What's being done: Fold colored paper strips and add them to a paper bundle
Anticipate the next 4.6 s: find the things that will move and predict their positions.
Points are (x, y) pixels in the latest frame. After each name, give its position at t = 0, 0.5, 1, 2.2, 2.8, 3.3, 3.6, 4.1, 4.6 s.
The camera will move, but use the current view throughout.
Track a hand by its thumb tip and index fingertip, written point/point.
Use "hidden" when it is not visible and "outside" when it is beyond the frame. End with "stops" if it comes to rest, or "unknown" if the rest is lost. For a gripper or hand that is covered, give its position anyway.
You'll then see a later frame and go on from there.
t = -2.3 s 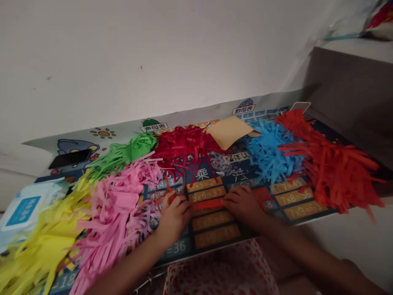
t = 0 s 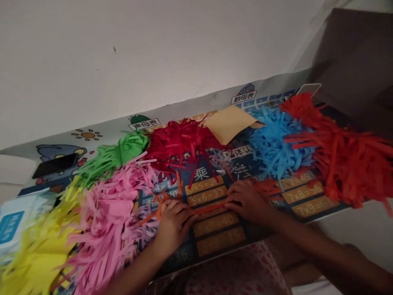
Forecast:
orange fringed tissue paper: (210, 208) (212, 208) (216, 238) (211, 229) (208, 222) (208, 234) (211, 238) (213, 240) (216, 263)
left hand: (196, 213)/(196, 214) (200, 215)/(207, 214) unknown
right hand: (224, 203)/(226, 204) (222, 207)/(221, 208) (222, 231)/(220, 231) (224, 202)/(223, 203) (225, 208)/(220, 206) (213, 233)/(214, 229) (214, 233)/(213, 233) (216, 238)/(215, 241) (220, 262)/(218, 266)

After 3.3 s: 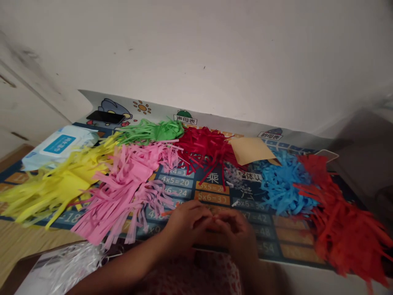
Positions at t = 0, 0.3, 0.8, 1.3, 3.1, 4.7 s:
orange fringed tissue paper: (212, 219) (214, 223) (215, 224) (216, 239) (208, 266) hidden
left hand: (210, 217)/(213, 220) (211, 220)/(215, 222) (213, 226)/(217, 222) (213, 244)/(217, 245) (215, 273)/(215, 277) unknown
right hand: (217, 220)/(217, 219) (217, 221)/(215, 221) (217, 225)/(215, 227) (217, 241)/(215, 243) (234, 274)/(229, 277) (375, 279)/(349, 263)

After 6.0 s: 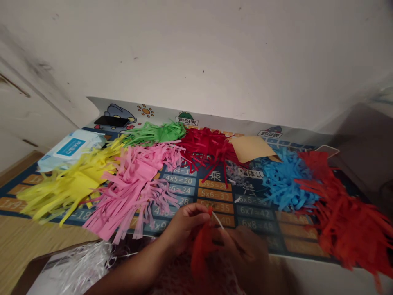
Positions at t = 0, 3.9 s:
white string with stiff tip: (218, 221) (291, 227)
left hand: (211, 217)/(206, 214) (239, 165)/(248, 142)
right hand: (225, 230)/(218, 239) (248, 155)/(242, 161)

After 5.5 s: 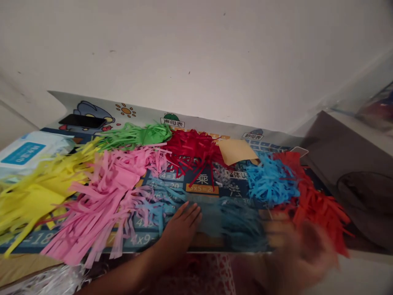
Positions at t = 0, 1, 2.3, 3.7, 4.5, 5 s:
blue fringed tissue paper: (210, 216) (200, 214) (210, 205) (200, 201) (201, 201) (204, 202)
left hand: (198, 230)/(203, 217) (185, 226)/(195, 219) (192, 207)/(194, 207) (189, 198)/(188, 200) (190, 202)/(192, 204) (191, 197)/(189, 199)

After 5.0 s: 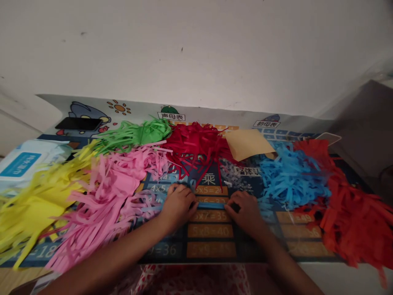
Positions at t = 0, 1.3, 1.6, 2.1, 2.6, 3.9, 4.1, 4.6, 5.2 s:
blue fringed tissue paper: (211, 206) (209, 204) (211, 204) (223, 266) (215, 261) (210, 226) (209, 228) (211, 234) (210, 235)
left hand: (196, 201)/(194, 204) (197, 201)/(198, 202) (203, 208)/(206, 205) (206, 269)/(218, 262) (214, 258)/(216, 259) (203, 225)/(205, 228) (204, 228)/(207, 229) (206, 236)/(209, 237) (205, 240)/(208, 234)
right hand: (226, 202)/(228, 206) (224, 201)/(223, 203) (219, 205)/(216, 204) (219, 259)/(213, 261) (221, 254)/(222, 249) (221, 219)/(217, 220) (216, 227)/(212, 229) (215, 231)/(213, 234) (216, 234)/(214, 237)

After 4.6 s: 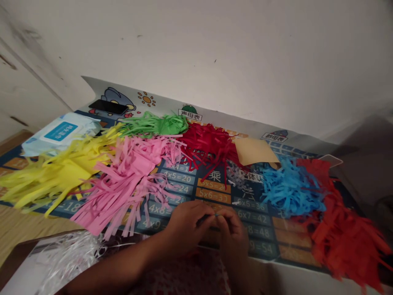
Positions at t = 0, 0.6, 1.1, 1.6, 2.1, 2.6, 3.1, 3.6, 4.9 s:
blue fringed tissue paper: (216, 216) (215, 217) (217, 226) (207, 233) (203, 239) (195, 239) (193, 240) (194, 240) hidden
white string with stiff tip: (286, 224) (286, 224) (286, 224) (286, 224) (279, 218) (213, 209) (210, 216) (212, 214) hidden
left hand: (213, 215)/(214, 218) (211, 219)/(214, 215) (213, 229)/(218, 233) (218, 237)/(215, 240) (221, 229)/(217, 230) (206, 213)/(202, 209) (204, 208)/(199, 207) (204, 208)/(198, 207) unknown
right hand: (219, 215)/(216, 218) (219, 218)/(217, 220) (221, 228)/(220, 231) (252, 231)/(249, 228) (281, 225)/(274, 230) (221, 217)/(220, 223) (217, 223)/(216, 231) (222, 220)/(220, 227) unknown

